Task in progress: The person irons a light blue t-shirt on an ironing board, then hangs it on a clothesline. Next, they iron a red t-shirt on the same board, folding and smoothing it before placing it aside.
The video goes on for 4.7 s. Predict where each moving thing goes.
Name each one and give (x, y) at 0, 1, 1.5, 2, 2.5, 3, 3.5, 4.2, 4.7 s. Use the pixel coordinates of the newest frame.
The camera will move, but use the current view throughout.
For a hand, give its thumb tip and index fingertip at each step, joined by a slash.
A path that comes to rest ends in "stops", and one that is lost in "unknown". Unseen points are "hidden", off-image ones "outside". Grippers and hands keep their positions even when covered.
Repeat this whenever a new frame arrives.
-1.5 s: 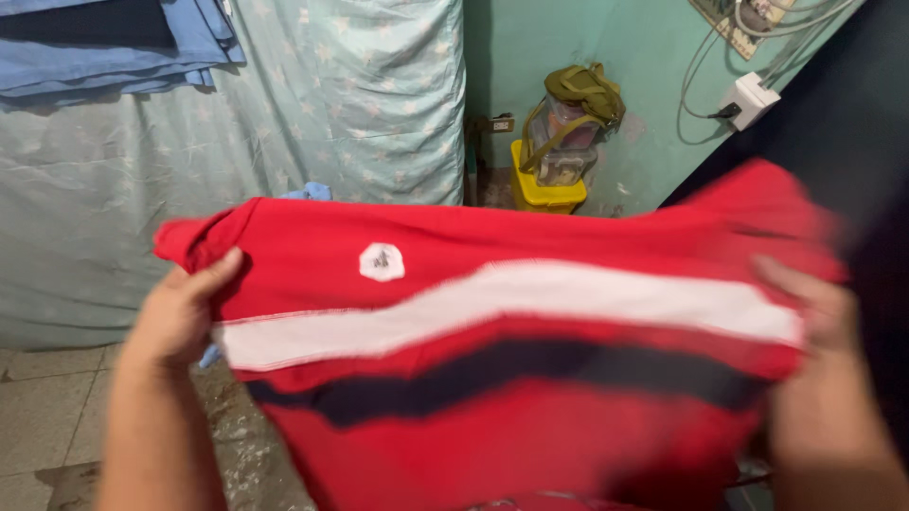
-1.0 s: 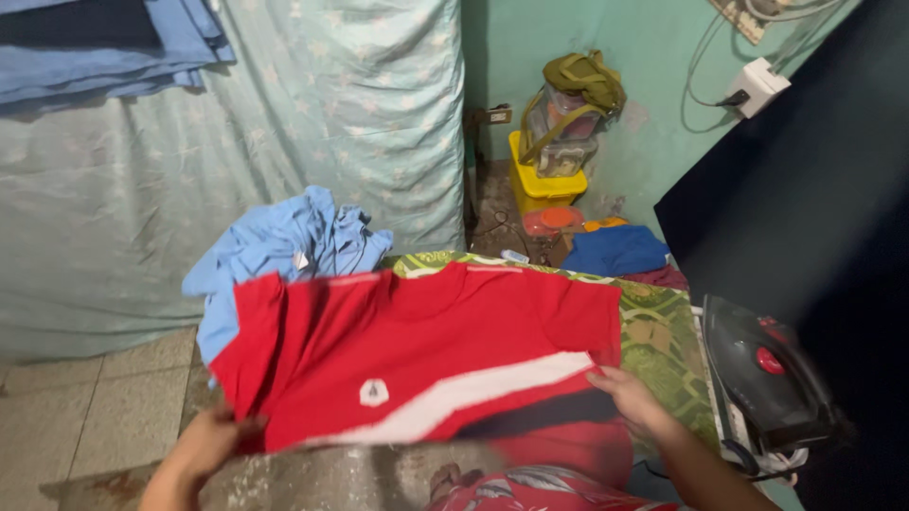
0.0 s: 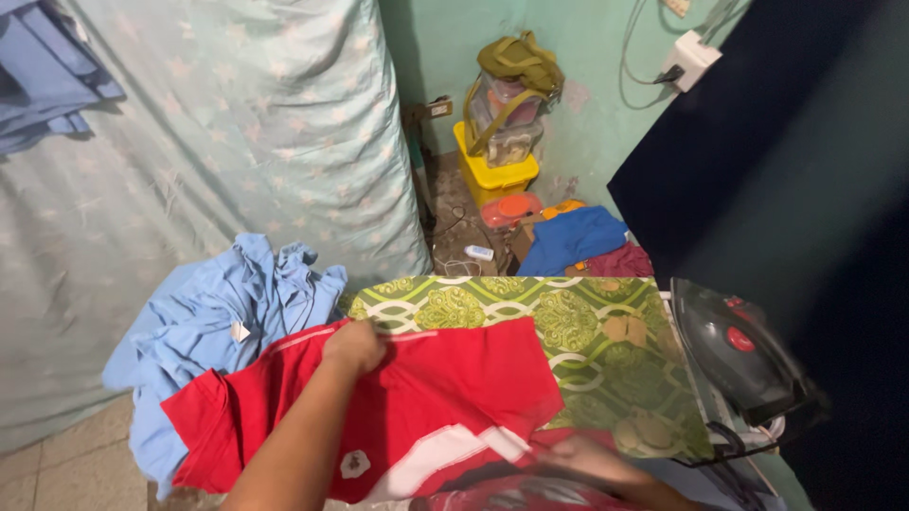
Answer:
red t-shirt with white and navy stripes: (398, 419) (351, 408) (435, 384) (422, 398) (383, 402) (386, 390) (383, 397) stops
left hand: (382, 337)/(379, 330) (451, 337)/(450, 330) (455, 281)/(449, 281) (425, 321)/(423, 311) (509, 361)/(511, 337) (538, 388)/(513, 336) (508, 369)/(477, 314) (511, 376)/(455, 313) (513, 380)/(459, 313)
right hand: (546, 460)/(555, 472) (546, 387)/(561, 392) (602, 318)/(596, 308) (543, 382)/(550, 383) (557, 356)/(566, 372) (555, 356)/(562, 359) (564, 339)/(571, 335) (541, 292)/(547, 287) (528, 341)/(539, 299)

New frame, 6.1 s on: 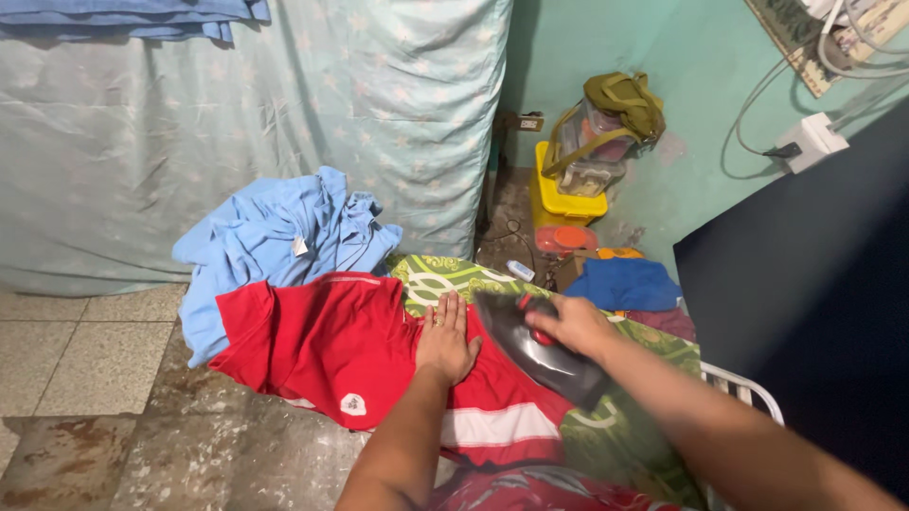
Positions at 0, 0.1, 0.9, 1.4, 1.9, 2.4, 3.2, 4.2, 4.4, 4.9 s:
black clothes iron with red dial: (540, 349) (537, 352) (596, 403) (550, 344) (605, 402) (579, 398) (531, 342) (598, 376) (637, 442) (769, 445)
left hand: (481, 338)/(458, 296) (479, 337)/(457, 297) (474, 336)/(474, 303) (472, 336)/(463, 299) (473, 335)/(465, 299) (474, 336)/(464, 299) (473, 337)/(456, 299) (482, 332)/(459, 297) (485, 326)/(464, 299) (510, 320)/(502, 315)
right hand: (529, 320)/(553, 315) (527, 321)/(551, 315) (590, 381)/(600, 366) (542, 310)/(559, 306) (602, 364)/(612, 363) (570, 364)/(587, 351) (523, 321)/(529, 307) (587, 340)/(609, 347) (633, 416)/(648, 405) (764, 393)/(779, 416)

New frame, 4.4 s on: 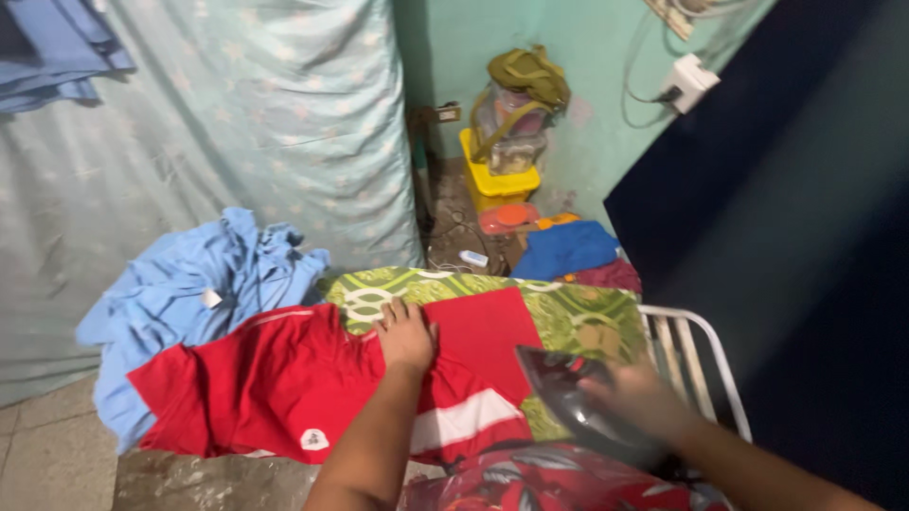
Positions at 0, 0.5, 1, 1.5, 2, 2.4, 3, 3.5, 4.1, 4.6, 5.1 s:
red t-shirt with white and navy stripes: (355, 390) (347, 393) (356, 391) (370, 432) (364, 430) (413, 410) (373, 409) (440, 407) (438, 402) (428, 399) (428, 399)
black clothes iron with red dial: (585, 405) (707, 374) (738, 386) (738, 386) (738, 386) (738, 386) (738, 386) (738, 386) (716, 384) (482, 331) (489, 346)
left hand: (434, 327)/(408, 306) (455, 316)/(447, 312) (503, 347)/(503, 330) (388, 380)/(386, 372) (419, 363)/(404, 374) (322, 429)/(322, 429) (549, 398)/(532, 409) (489, 358)/(487, 356) (425, 337)/(424, 328) (420, 344)/(414, 340) (415, 343)/(411, 341)
right hand: (586, 378)/(600, 363) (699, 325)/(718, 342) (534, 333)/(524, 305) (442, 399)/(443, 362) (429, 381)/(424, 358) (532, 344)/(515, 339) (529, 251)/(509, 199) (568, 401)/(568, 374) (703, 333)/(719, 354) (489, 293)/(510, 288) (513, 304)/(529, 301)

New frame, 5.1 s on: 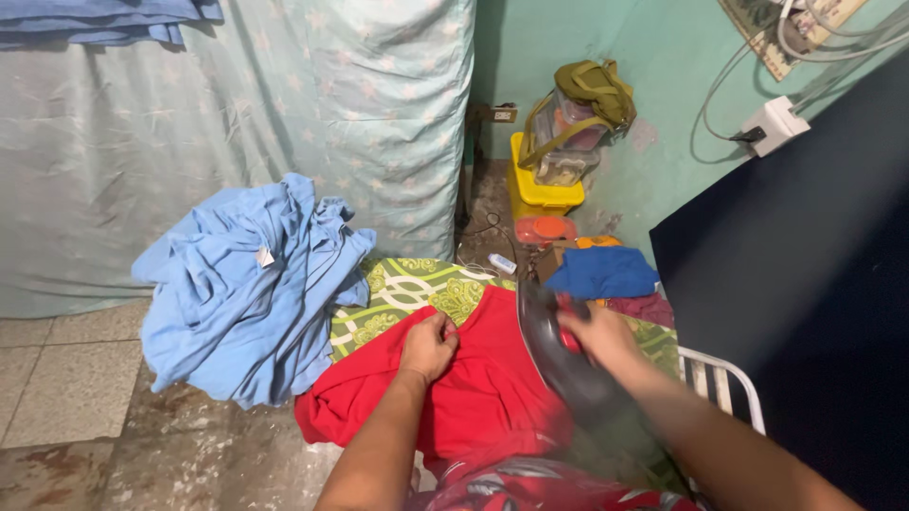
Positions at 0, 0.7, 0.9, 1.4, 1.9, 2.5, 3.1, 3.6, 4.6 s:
black clothes iron with red dial: (565, 355) (568, 329) (566, 372) (527, 345) (530, 346) (557, 367) (547, 339) (592, 343) (540, 365)
right hand: (559, 315)/(573, 315) (564, 293)/(578, 312) (559, 340)/(569, 333) (519, 325)/(527, 306) (524, 332)/(531, 313) (553, 350)/(552, 326) (541, 301)/(560, 294) (591, 302)/(607, 320) (534, 345)/(543, 324)

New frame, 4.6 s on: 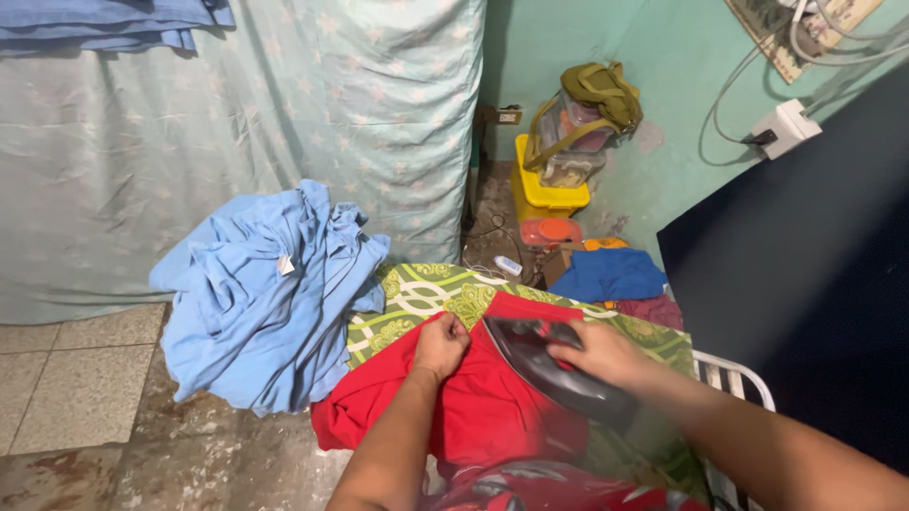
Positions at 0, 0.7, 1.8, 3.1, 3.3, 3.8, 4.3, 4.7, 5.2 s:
red t-shirt with white and navy stripes: (462, 395) (479, 397) (493, 379) (484, 375) (489, 378) (447, 402) (489, 426) (488, 376) (461, 392)
black clothes iron with red dial: (554, 369) (639, 425) (758, 423) stops
left hand: (464, 337)/(461, 335) (496, 345)/(475, 332) (471, 334)/(492, 291) (456, 285)/(449, 257) (455, 285)/(452, 265) (393, 315)/(391, 297) (453, 411)/(470, 414) (441, 265)/(443, 268) (407, 321)/(408, 317)
right hand: (547, 348)/(555, 326) (638, 391)/(650, 374) (524, 500)/(518, 460) (550, 413)/(547, 405) (568, 404)/(534, 404) (562, 393)/(530, 397) (594, 355)/(566, 351) (608, 328)/(577, 324) (548, 450)/(555, 438)

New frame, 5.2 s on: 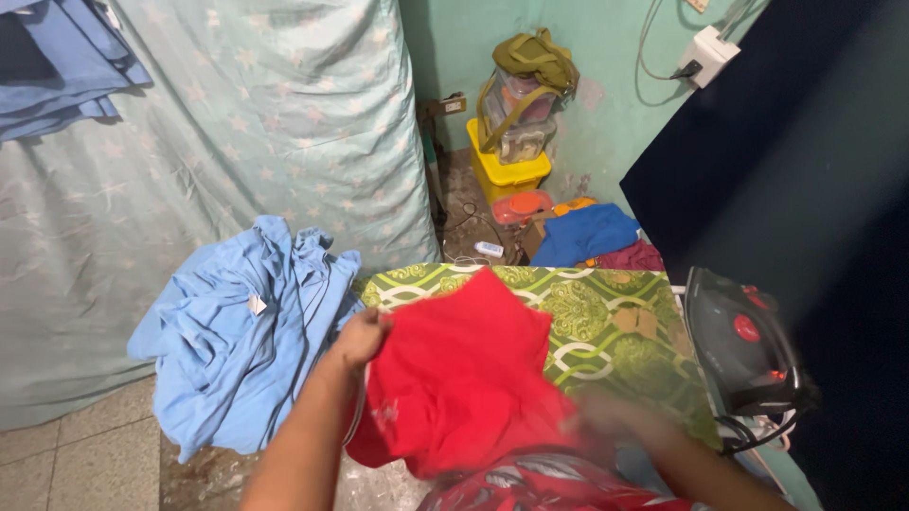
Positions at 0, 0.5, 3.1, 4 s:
red t-shirt with white and navy stripes: (462, 383) (482, 399) hidden (487, 381)
left hand: (394, 327)/(395, 323) (476, 325)/(466, 318) unknown
right hand: (557, 418)/(562, 405) (527, 354)/(535, 348) (420, 420)/(416, 410) (567, 318)/(535, 317)

